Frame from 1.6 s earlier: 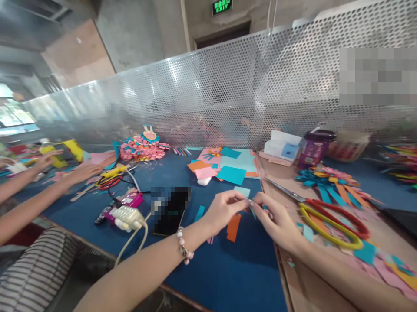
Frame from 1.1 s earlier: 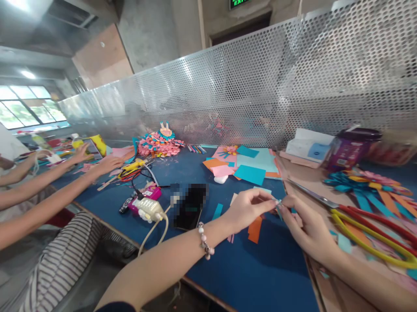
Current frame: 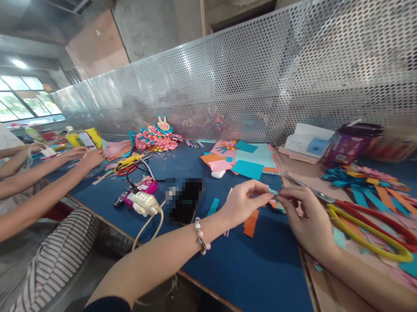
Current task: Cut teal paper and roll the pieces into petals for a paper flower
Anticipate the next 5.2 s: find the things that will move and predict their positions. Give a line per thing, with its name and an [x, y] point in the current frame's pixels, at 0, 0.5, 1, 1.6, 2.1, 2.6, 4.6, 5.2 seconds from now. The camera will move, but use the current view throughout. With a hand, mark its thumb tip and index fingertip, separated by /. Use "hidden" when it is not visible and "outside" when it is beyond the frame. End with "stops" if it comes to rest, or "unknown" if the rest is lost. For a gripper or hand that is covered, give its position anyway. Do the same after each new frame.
small light teal paper petal: [274, 193] [271, 191] [270, 189] [270, 193] [270, 192] [271, 193] [265, 197] [271, 202]
left hand: [275, 196]/[272, 194] [273, 194]/[270, 193] [272, 193]/[270, 188] [269, 193]/[268, 192] [268, 192]/[267, 191] [271, 193]/[269, 192] [267, 193]/[264, 194] [272, 198]/[269, 200]
right hand: [279, 197]/[279, 192] [279, 197]/[273, 194] [278, 196]/[272, 195] [276, 196]/[272, 196] [276, 195]/[271, 197] [276, 197]/[274, 201] outside/[213, 295] [352, 274]/[331, 241]

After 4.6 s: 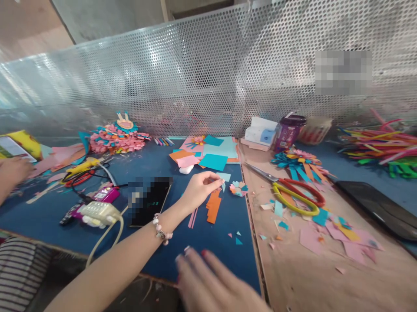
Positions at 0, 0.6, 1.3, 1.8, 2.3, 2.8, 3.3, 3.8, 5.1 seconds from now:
small light teal paper petal: [223, 185] [227, 189] [234, 194] [229, 186] [231, 186] [231, 187] [230, 192] stops
left hand: [224, 181]/[223, 182] [228, 184]/[227, 186] [235, 190]/[234, 192] [231, 187]/[230, 188] [231, 185]/[232, 190] [231, 188]/[229, 191] [231, 186]/[230, 189] [232, 188]/[231, 190] [232, 190]/[233, 189]
right hand: outside/[173, 284] [282, 233]/[271, 212] [250, 203]/[244, 198] [229, 190]/[230, 198] [233, 190]/[233, 199] [231, 192]/[231, 202] [233, 191]/[233, 203] [232, 193]/[232, 203] [236, 193]/[236, 197]

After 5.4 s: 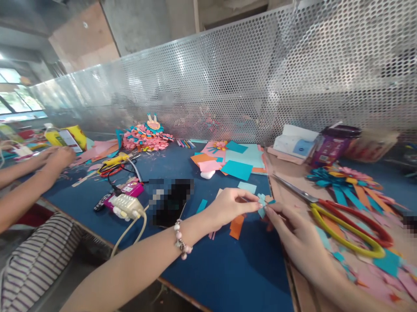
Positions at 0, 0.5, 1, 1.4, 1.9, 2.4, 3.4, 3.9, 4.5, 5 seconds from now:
small light teal paper petal: [262, 210] [253, 199] [224, 185] stops
light teal paper rectangle: [247, 187] [247, 187] [247, 187] [247, 187] [240, 184] [238, 186] [226, 171] [230, 172] [231, 172] [235, 170]
left hand: [262, 207]/[263, 204] [252, 193]/[251, 193] [224, 184]/[223, 181] [225, 180]/[223, 177] [229, 176]/[229, 180] [236, 180]/[237, 183] [232, 169]/[234, 173] [240, 176]/[238, 177] [238, 179]/[239, 176] [236, 174]/[236, 172]
right hand: [266, 210]/[263, 216] [276, 201]/[267, 200] [280, 198]/[273, 197] [268, 196]/[261, 195] [244, 189]/[246, 190] [249, 192]/[244, 193] [231, 186]/[230, 180] [236, 177]/[235, 179] [238, 176]/[236, 177] [239, 173]/[239, 172]

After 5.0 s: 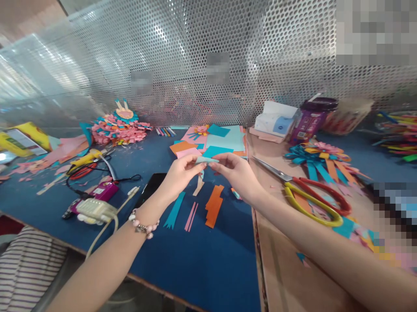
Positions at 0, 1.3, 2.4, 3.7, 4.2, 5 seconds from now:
light teal paper rectangle: [207, 160] [207, 165] [212, 169] [212, 169] [212, 172] [247, 190]
left hand: [207, 164]/[210, 161] [209, 167]/[209, 167] [214, 174]/[216, 171] [215, 174]/[216, 172] [260, 246]/[256, 203] [259, 194]/[251, 173]
right hand: [210, 164]/[212, 161] [205, 189]/[199, 183] [218, 169]/[216, 174] [219, 169]/[217, 174] [221, 172]/[219, 178] [252, 190]/[253, 199]

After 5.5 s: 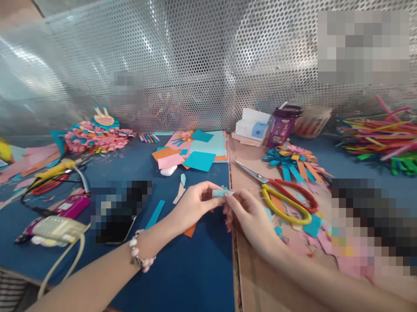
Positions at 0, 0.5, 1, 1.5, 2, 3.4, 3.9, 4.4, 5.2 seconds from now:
light teal paper rectangle: [222, 193] [222, 192] [222, 194] [222, 195] [221, 194] hidden [211, 197] [216, 196] [223, 194]
left hand: [226, 199]/[226, 193] [225, 197]/[223, 196] [224, 197]/[223, 195] [224, 199]/[222, 197] [225, 198]/[221, 196] [241, 242]/[254, 223] unknown
right hand: [227, 193]/[226, 200] [228, 195]/[227, 200] [227, 194]/[226, 199] [229, 194]/[225, 196] [230, 195]/[225, 202] [225, 192]/[228, 204] [217, 198]/[224, 208] [221, 195]/[226, 205] [228, 194]/[228, 205]

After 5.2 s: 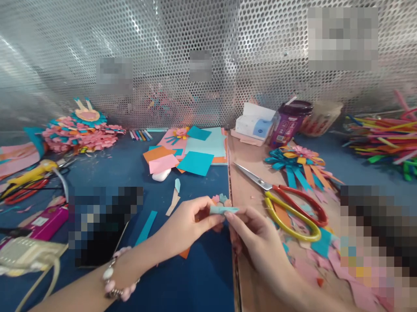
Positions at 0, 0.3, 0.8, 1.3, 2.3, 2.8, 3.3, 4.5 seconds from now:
light teal paper rectangle: [222, 210] [222, 210] [221, 211] [220, 211] [221, 216] [221, 214] [222, 214] [226, 221]
right hand: [227, 212]/[227, 222] [228, 212]/[228, 222] [229, 210]/[227, 218] [229, 209]/[227, 218] [232, 211]/[232, 225] [227, 211]/[229, 226] [221, 216]/[229, 235] [214, 229]/[229, 256]

